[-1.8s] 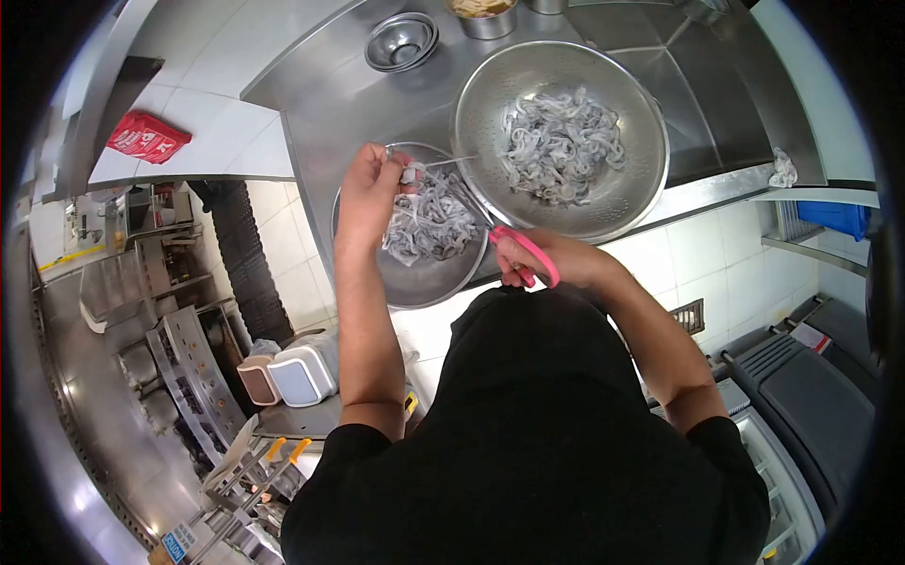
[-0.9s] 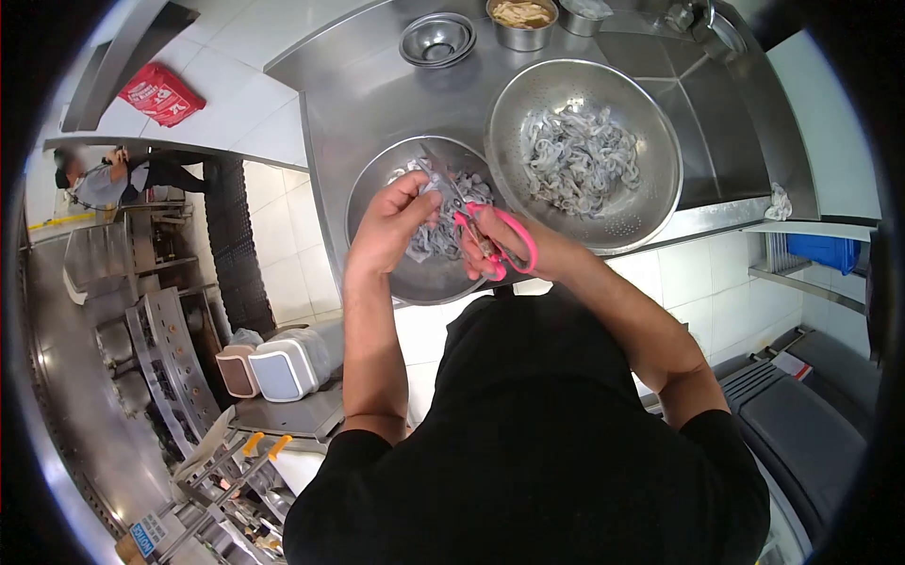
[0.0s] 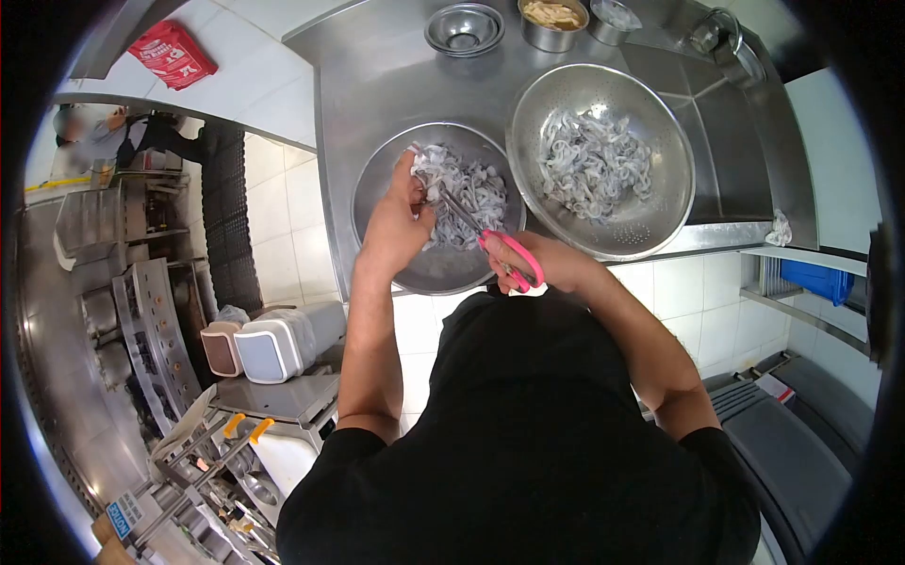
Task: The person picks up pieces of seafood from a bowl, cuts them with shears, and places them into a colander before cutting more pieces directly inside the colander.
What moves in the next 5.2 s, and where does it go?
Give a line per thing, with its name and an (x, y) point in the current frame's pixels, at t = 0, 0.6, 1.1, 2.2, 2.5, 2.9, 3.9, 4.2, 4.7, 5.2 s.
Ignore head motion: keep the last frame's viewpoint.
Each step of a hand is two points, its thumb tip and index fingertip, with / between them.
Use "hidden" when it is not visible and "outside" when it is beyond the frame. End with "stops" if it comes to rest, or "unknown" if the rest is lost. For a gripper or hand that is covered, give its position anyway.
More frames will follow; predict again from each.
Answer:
gray-white raw squid piece: (430, 192) (442, 207) (405, 203) (450, 188) (446, 187) (450, 186) (452, 202) (452, 206) (453, 209) (457, 216)
left hand: (425, 209)/(405, 153) (437, 219)/(443, 154) (423, 201)/(393, 179) (452, 195)/(446, 182) (442, 191)/(444, 182) (441, 189)/(443, 181) (452, 205)/(449, 207) (452, 213)/(451, 213) (453, 218)/(450, 216) (459, 226)/(459, 224)
right hand: (488, 237)/(505, 280) (493, 257)/(516, 286) (489, 253)/(513, 276) (486, 253)/(500, 278) (487, 254)/(505, 280) (490, 262)/(511, 280) (482, 270)/(520, 269) (477, 271)/(515, 269) (475, 268)/(514, 269) (469, 257)/(508, 264)

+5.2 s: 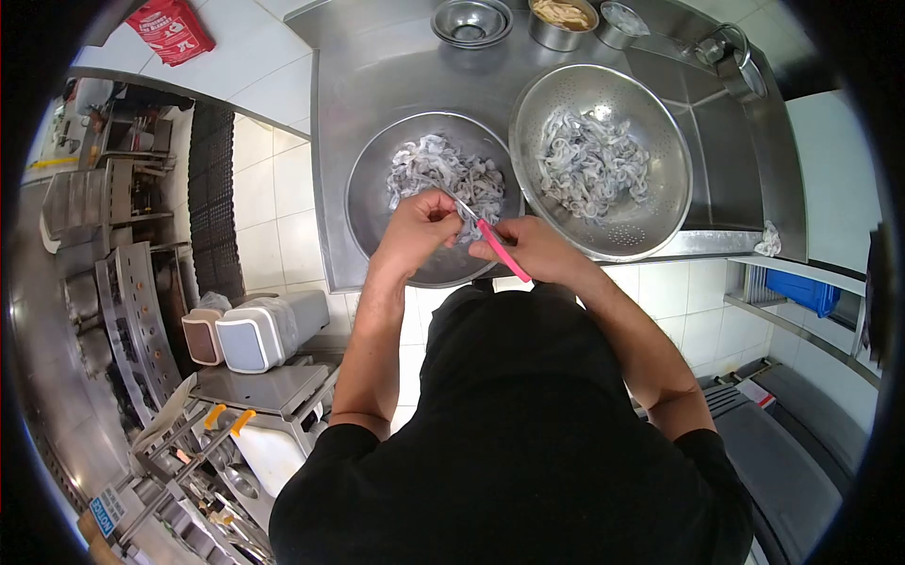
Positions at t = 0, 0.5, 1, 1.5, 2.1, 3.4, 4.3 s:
pink-handled kitchen shears: (482, 225) (547, 215) (691, 227) (687, 231) (685, 231) (697, 246) (628, 212)
gray-white raw squid piece: hidden hidden hidden hidden hidden (586, 129) (595, 156)
left hand: (459, 219)/(459, 216) (422, 199)/(420, 192) (562, 166)/(569, 158) (567, 160)/(572, 151) (564, 119)/(563, 114) (587, 135)/(576, 122) (592, 171)/(596, 149)
right hand: (470, 251)/(507, 260) (539, 235)/(547, 251) (686, 230)/(675, 257) (684, 234)/(667, 258) (681, 234)/(665, 259) (694, 249)/(678, 272) (647, 213)/(604, 248)

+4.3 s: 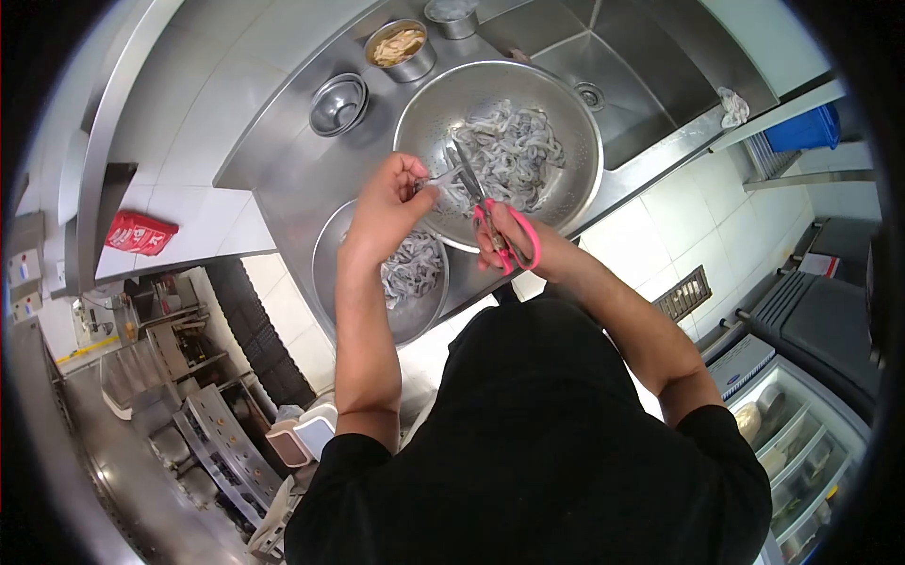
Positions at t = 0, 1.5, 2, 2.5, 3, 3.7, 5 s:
pink-handled kitchen shears: (485, 208) (408, 287) (416, 281) (421, 274) (422, 272) (418, 280) (413, 285)
gray-white raw squid piece: (431, 181) (366, 268) (375, 263) (372, 250) (387, 260) (395, 266) (361, 256)
left hand: (437, 194)/(429, 174) (374, 274)/(349, 236) (386, 276)/(369, 223) (376, 256)/(368, 248) (390, 264)/(390, 259) (393, 272)/(392, 267) (360, 259)/(361, 254)
right hand: (495, 199)/(490, 251) (403, 289)/(442, 309) (412, 286)/(452, 308) (418, 286)/(451, 303) (416, 299)/(444, 294) (411, 312)/(454, 299) (413, 275)/(443, 313)

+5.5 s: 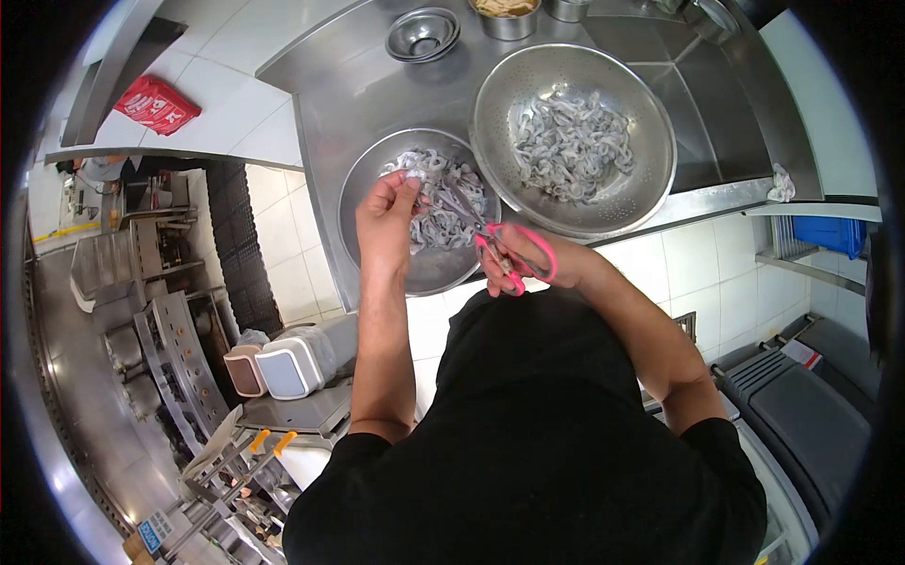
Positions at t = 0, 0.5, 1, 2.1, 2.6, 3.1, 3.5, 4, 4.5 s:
pink-handled kitchen shears: (488, 233) (479, 218) (474, 218) (694, 186) (710, 202) (712, 198) (699, 197) (688, 201) (648, 203)
gray-white raw squid piece: (416, 178) (437, 184) (431, 185) hidden hidden hidden hidden hidden hidden
gray-white raw squid piece: hidden hidden hidden hidden hidden hidden hidden (552, 131) (549, 106)
left hand: (413, 181)/(414, 175) (433, 188)/(434, 183) (427, 189)/(428, 183) (546, 172)/(546, 158) (567, 180)/(564, 168) (541, 126)/(539, 119) (549, 152)/(546, 142) (549, 135)/(543, 122) (551, 104)/(545, 74)
right hand: (507, 222)/(500, 275) (496, 211)/(490, 263) (484, 216)/(500, 260) (723, 196)/(673, 221) (732, 206)/(690, 234) (727, 199)/(701, 229) (712, 197)/(685, 229) (704, 202)/(669, 236) (657, 203)/(637, 245)

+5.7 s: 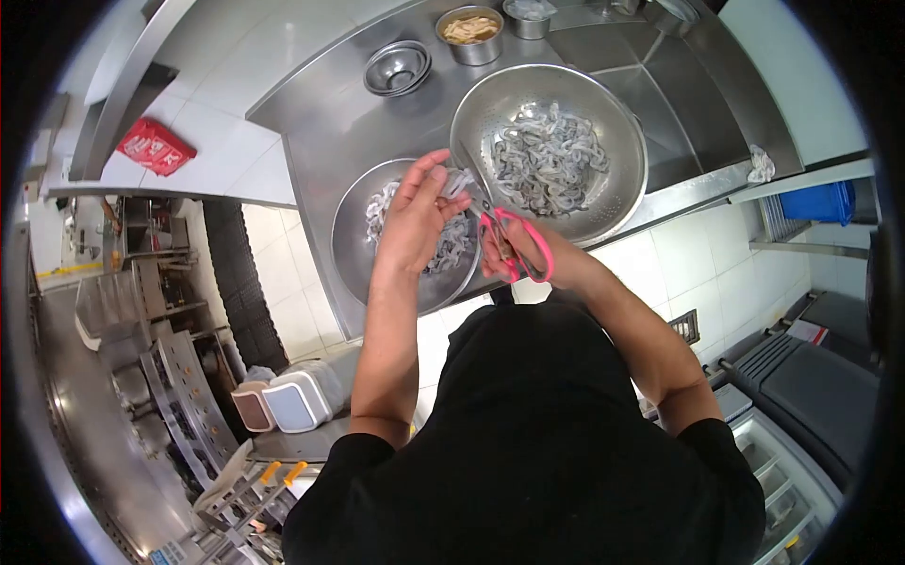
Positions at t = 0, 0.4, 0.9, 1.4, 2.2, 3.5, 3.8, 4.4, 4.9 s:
pink-handled kitchen shears: (493, 216) (461, 225) (434, 238) (434, 242) (437, 242) (438, 248) (440, 250) (435, 253) (432, 235)
gray-white raw squid piece: (455, 182) (432, 199) (410, 221) (381, 217) (385, 203) (397, 227) (395, 230) (404, 238) hidden
left hand: (440, 173)/(448, 156) (437, 204)/(446, 209) (414, 227)/(421, 232) (379, 228)/(372, 209) (387, 211)/(385, 197) (400, 231)/(403, 230) (398, 233)/(401, 233) (411, 245)/(411, 246) (392, 248)/(387, 239)
right hand: (506, 219)/(501, 261) (475, 220)/(471, 265) (440, 228)/(462, 271) (432, 243)/(461, 278) (427, 259)/(455, 276) (428, 284)/(470, 270) (431, 288)/(470, 269) (429, 293)/(470, 274) (428, 234)/(461, 271)

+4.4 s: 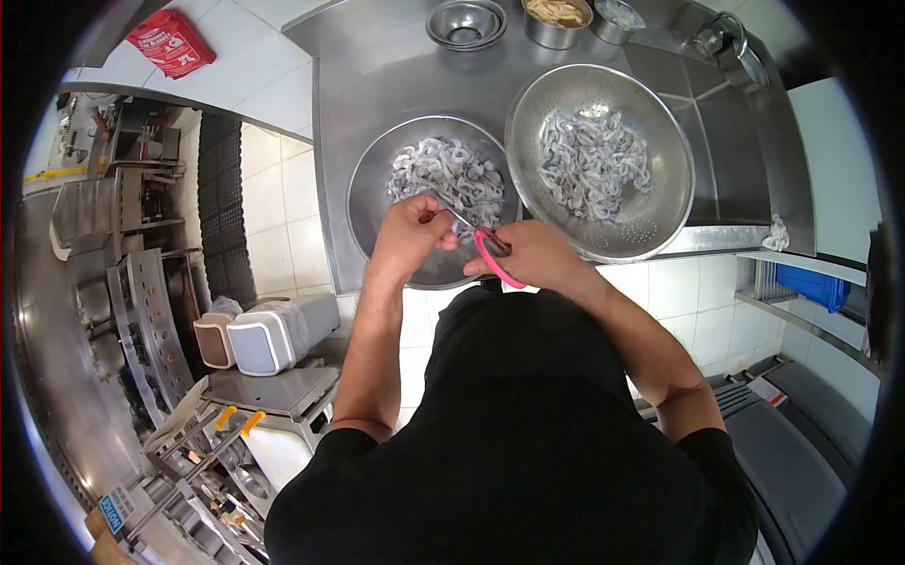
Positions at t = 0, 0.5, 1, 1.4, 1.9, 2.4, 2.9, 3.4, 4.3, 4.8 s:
pink-handled kitchen shears: (479, 233) (488, 215) (645, 201) (709, 222) (712, 220) (701, 218) (694, 219) (641, 214) (530, 205) (490, 205)
gray-white raw squid piece: hidden hidden hidden hidden hidden hidden hidden (590, 122) (490, 166) (459, 180)
left hand: (451, 215)/(450, 217) (422, 211)/(419, 200) (473, 173)/(466, 170) (563, 157)/(566, 143) (572, 135)/(572, 126) (561, 159)/(563, 149) (571, 159)/(575, 148) (587, 125)/(578, 113) (491, 190)/(498, 145) (467, 191)/(473, 188)
right hand: (467, 275)/(506, 263) (488, 214)/(505, 260) (659, 203)/(632, 233) (724, 223)/(696, 254) (724, 220)/(698, 247) (713, 217)/(686, 246) (702, 219)/(677, 253) (654, 217)/(630, 258) (553, 209)/(532, 259) (507, 192)/(503, 248)

